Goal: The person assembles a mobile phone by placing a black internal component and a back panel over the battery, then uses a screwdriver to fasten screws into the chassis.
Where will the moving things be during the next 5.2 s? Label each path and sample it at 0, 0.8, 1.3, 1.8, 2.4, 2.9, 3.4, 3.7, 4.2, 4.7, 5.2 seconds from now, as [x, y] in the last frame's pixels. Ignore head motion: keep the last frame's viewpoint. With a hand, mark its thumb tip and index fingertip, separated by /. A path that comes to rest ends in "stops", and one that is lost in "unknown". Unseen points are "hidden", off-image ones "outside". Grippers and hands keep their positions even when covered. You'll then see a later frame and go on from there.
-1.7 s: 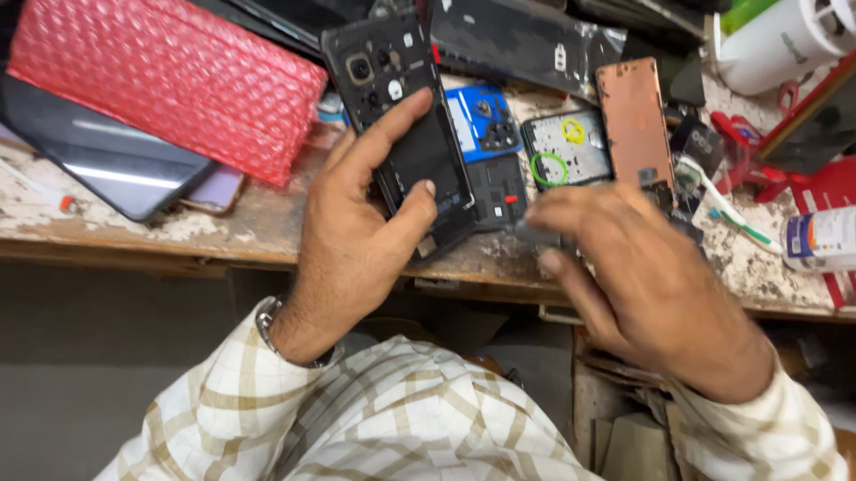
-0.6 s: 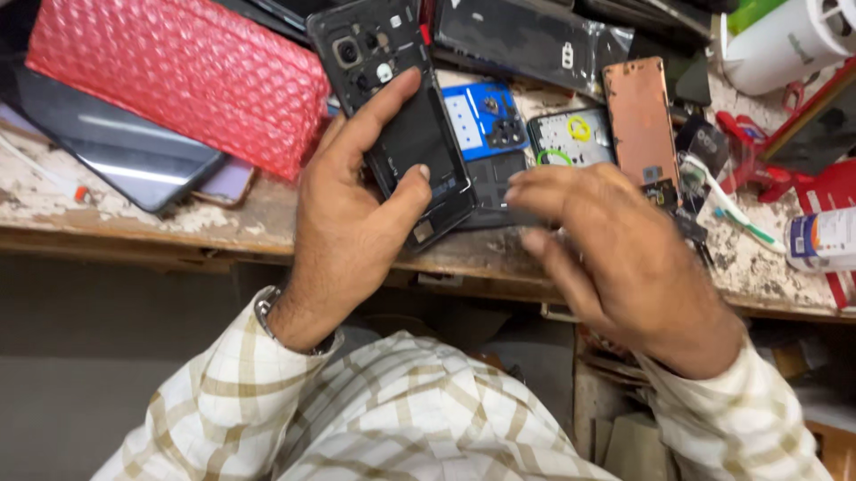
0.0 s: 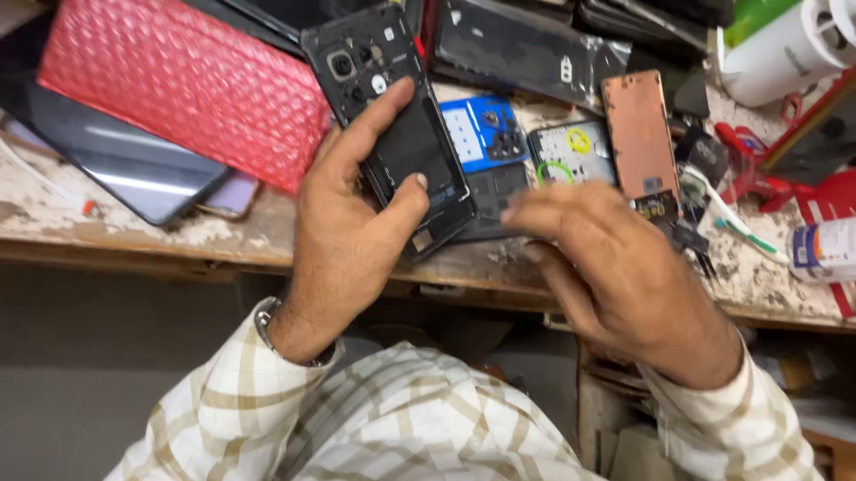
black phone with exposed battery: [389, 130] [379, 143] [412, 166] [431, 173] [429, 178] [404, 151] [408, 148] [412, 150] [405, 140] [399, 135] [393, 136]
silver precision screwdriver: [546, 235] [552, 185] [557, 194] [546, 204] [539, 211] [542, 234] [518, 252] [515, 255] [512, 251] [505, 234] [499, 231]
left hand: [420, 184]/[409, 83] [413, 175]/[411, 120] [449, 190]/[451, 162] [460, 194]/[462, 181] [452, 192]/[458, 183] [425, 182]/[429, 121] [425, 196]/[426, 111] [426, 200]/[428, 115] [425, 190]/[422, 101] [416, 182]/[411, 93] [409, 182]/[400, 93]
right hand: [528, 240]/[516, 203] [547, 184]/[547, 173] [562, 200]/[573, 178] [550, 212]/[566, 194] [542, 221]/[557, 209] [553, 243]/[566, 227] [517, 265]/[521, 251] [508, 273]/[510, 240] [503, 270]/[521, 232] [499, 252]/[521, 224] [496, 255]/[507, 212]

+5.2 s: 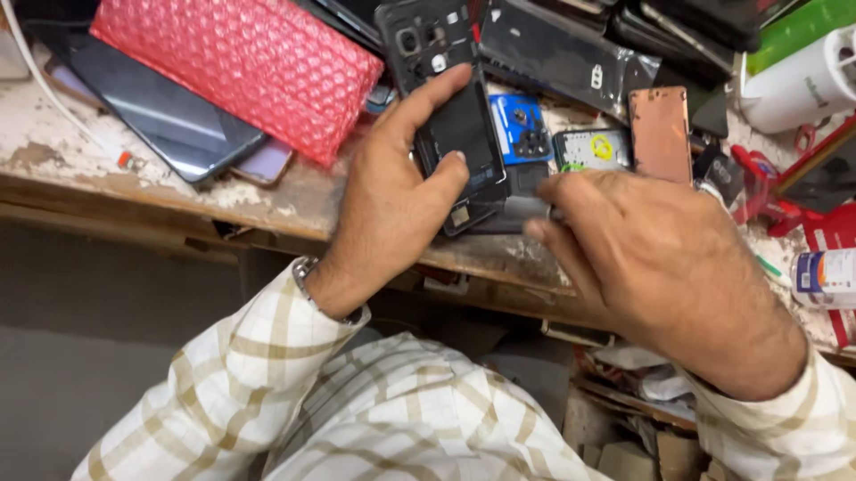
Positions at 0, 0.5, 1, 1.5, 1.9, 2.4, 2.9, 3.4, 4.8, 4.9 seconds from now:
black phone with exposed battery: [443, 112] [449, 114] [440, 94] [459, 100] [455, 104] [453, 99] [462, 99] [465, 98] [478, 102] [480, 101]
silver precision screwdriver: [542, 211] [540, 212] [659, 206] [562, 220] [555, 215] [559, 216] [570, 213] [564, 207] [574, 217] [573, 218]
left hand: [452, 159]/[455, 71] [458, 162]/[465, 77] [458, 141]/[451, 44] [478, 157]/[476, 63] [473, 159]/[470, 69] [472, 148]/[464, 55] [482, 145]/[473, 49] [479, 150]/[475, 62] [489, 146]/[495, 45] [488, 150]/[484, 43]
right hand: [536, 235]/[553, 193] [528, 230]/[546, 192] [686, 187]/[666, 180] [514, 213]/[530, 167] [507, 213]/[526, 167] [516, 210]/[532, 166] [525, 209]/[537, 167] [512, 212]/[530, 158] [536, 209]/[549, 166] [534, 208]/[547, 173]

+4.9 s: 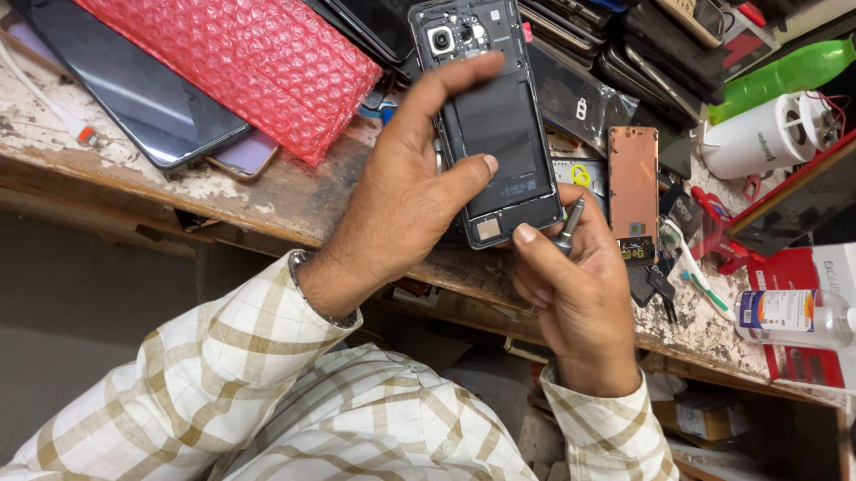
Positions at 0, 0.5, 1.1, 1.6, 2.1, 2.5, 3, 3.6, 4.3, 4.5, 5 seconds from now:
black phone with exposed battery: [484, 120] [496, 115] [480, 117] [465, 106] [422, 94] [427, 96] [477, 124] [478, 128] [518, 143] [535, 151] [554, 147]
silver precision screwdriver: [562, 243] [563, 240] [571, 236] [622, 235] [576, 220] [551, 217] [597, 182] [601, 194] [628, 215] [644, 218] [848, 231]
left hand: [489, 169]/[497, 64] [503, 188]/[523, 102] [495, 186]/[509, 91] [475, 175]/[485, 80] [432, 132]/[439, 75] [438, 140]/[453, 93] [497, 169]/[510, 147] [499, 174]/[503, 163] [537, 185]/[541, 175] [555, 196]/[562, 176] [572, 235]/[571, 171]
right hand: [526, 230]/[539, 197] [523, 225]/[537, 204] [539, 221]/[538, 205] [628, 205]/[595, 214] [561, 221]/[599, 200] [542, 216]/[576, 201] [603, 185]/[644, 174] [599, 195]/[656, 180] [617, 220]/[672, 209] [635, 221]/[690, 209] [844, 245]/outside

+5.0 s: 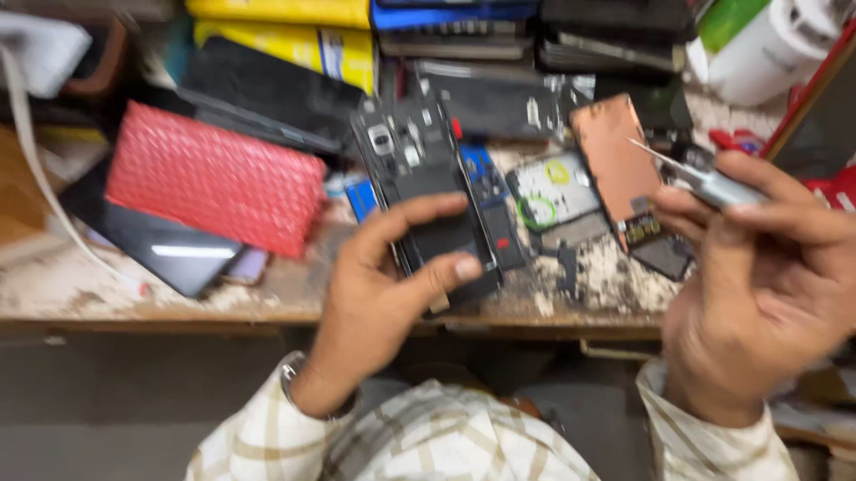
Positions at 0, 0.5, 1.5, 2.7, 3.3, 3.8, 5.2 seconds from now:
black phone with exposed battery: [425, 200] [420, 210] [402, 171] [388, 166] [389, 166] [357, 160] [407, 204]
silver precision screwdriver: [722, 190] [678, 243] [503, 284] [485, 266] [479, 267] [515, 249] [519, 238]
left hand: [465, 269]/[455, 212] [437, 248]/[426, 187] [418, 228]/[406, 145] [410, 223]/[391, 130] [408, 218]/[385, 135] [381, 220]/[350, 144] [437, 240]/[441, 228]
right hand: [723, 205]/[744, 208] [681, 258]/[710, 246] [501, 296]/[513, 278] [480, 283]/[492, 255] [467, 281]/[480, 256] [503, 254]/[507, 234] [523, 244]/[530, 224]

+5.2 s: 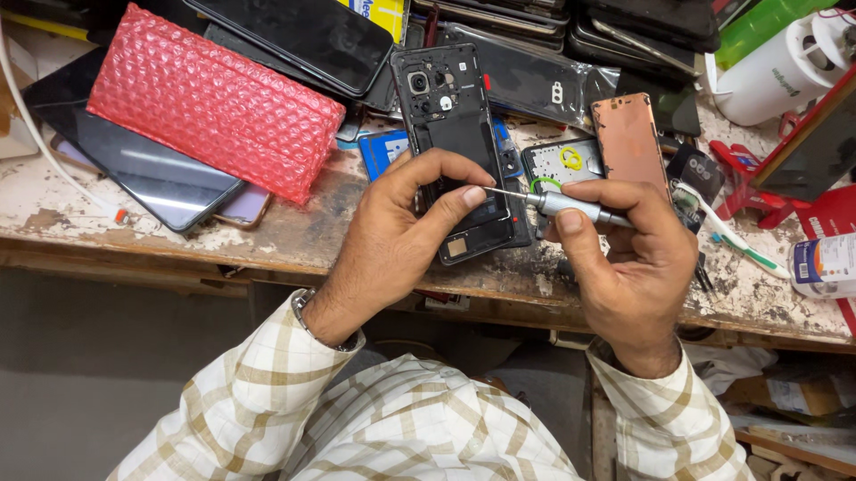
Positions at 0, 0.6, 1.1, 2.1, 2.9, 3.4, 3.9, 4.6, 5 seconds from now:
black phone with exposed battery: [452, 152] [446, 152] [421, 133] [423, 129] [427, 125] [433, 115] [442, 119] [415, 115] [426, 125]
silver precision screwdriver: [562, 204] [553, 215] [545, 238] [530, 224] [534, 225] [548, 223] [555, 222] [550, 238] [572, 221]
left hand: [480, 194]/[483, 184] [474, 197]/[479, 183] [445, 192]/[445, 115] [440, 192]/[442, 112] [442, 189]/[446, 107] [449, 176]/[449, 93] [460, 177]/[461, 90] [440, 178]/[435, 97] [443, 191]/[449, 123]
right hand: [567, 210]/[575, 191] [548, 222]/[565, 204] [541, 245]/[548, 229] [524, 243]/[542, 213] [535, 241]/[551, 218] [538, 238]/[554, 202] [545, 234]/[558, 206] [547, 241]/[552, 227] [570, 227]/[580, 211]

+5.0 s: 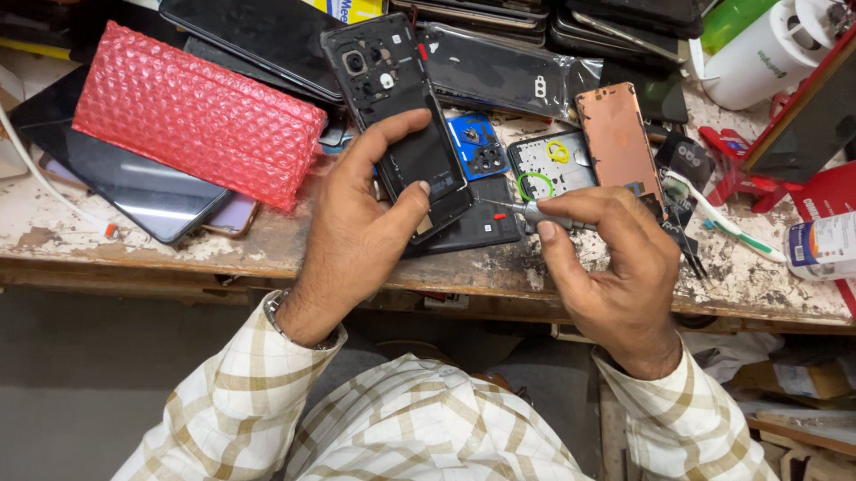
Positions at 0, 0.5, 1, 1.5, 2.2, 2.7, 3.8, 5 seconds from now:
black phone with exposed battery: [399, 127] [404, 131] [402, 132] [402, 134] [399, 136] [389, 130] [380, 131] [355, 129]
silver precision screwdriver: [548, 215] [537, 211] [532, 212] [526, 212] [526, 215] [515, 205] [498, 200] [517, 214]
left hand: [420, 191]/[422, 124] [424, 197]/[427, 124] [423, 200]/[425, 126] [421, 204]/[423, 123] [420, 203]/[419, 114] [409, 199]/[407, 114] [401, 198]/[396, 110] [396, 172]/[403, 150]
right hand: [547, 221]/[555, 205] [536, 218]/[540, 204] [534, 219]/[534, 204] [522, 226]/[547, 212] [522, 228]/[538, 199] [513, 219]/[533, 194] [487, 214]/[501, 189] [516, 221]/[532, 204]

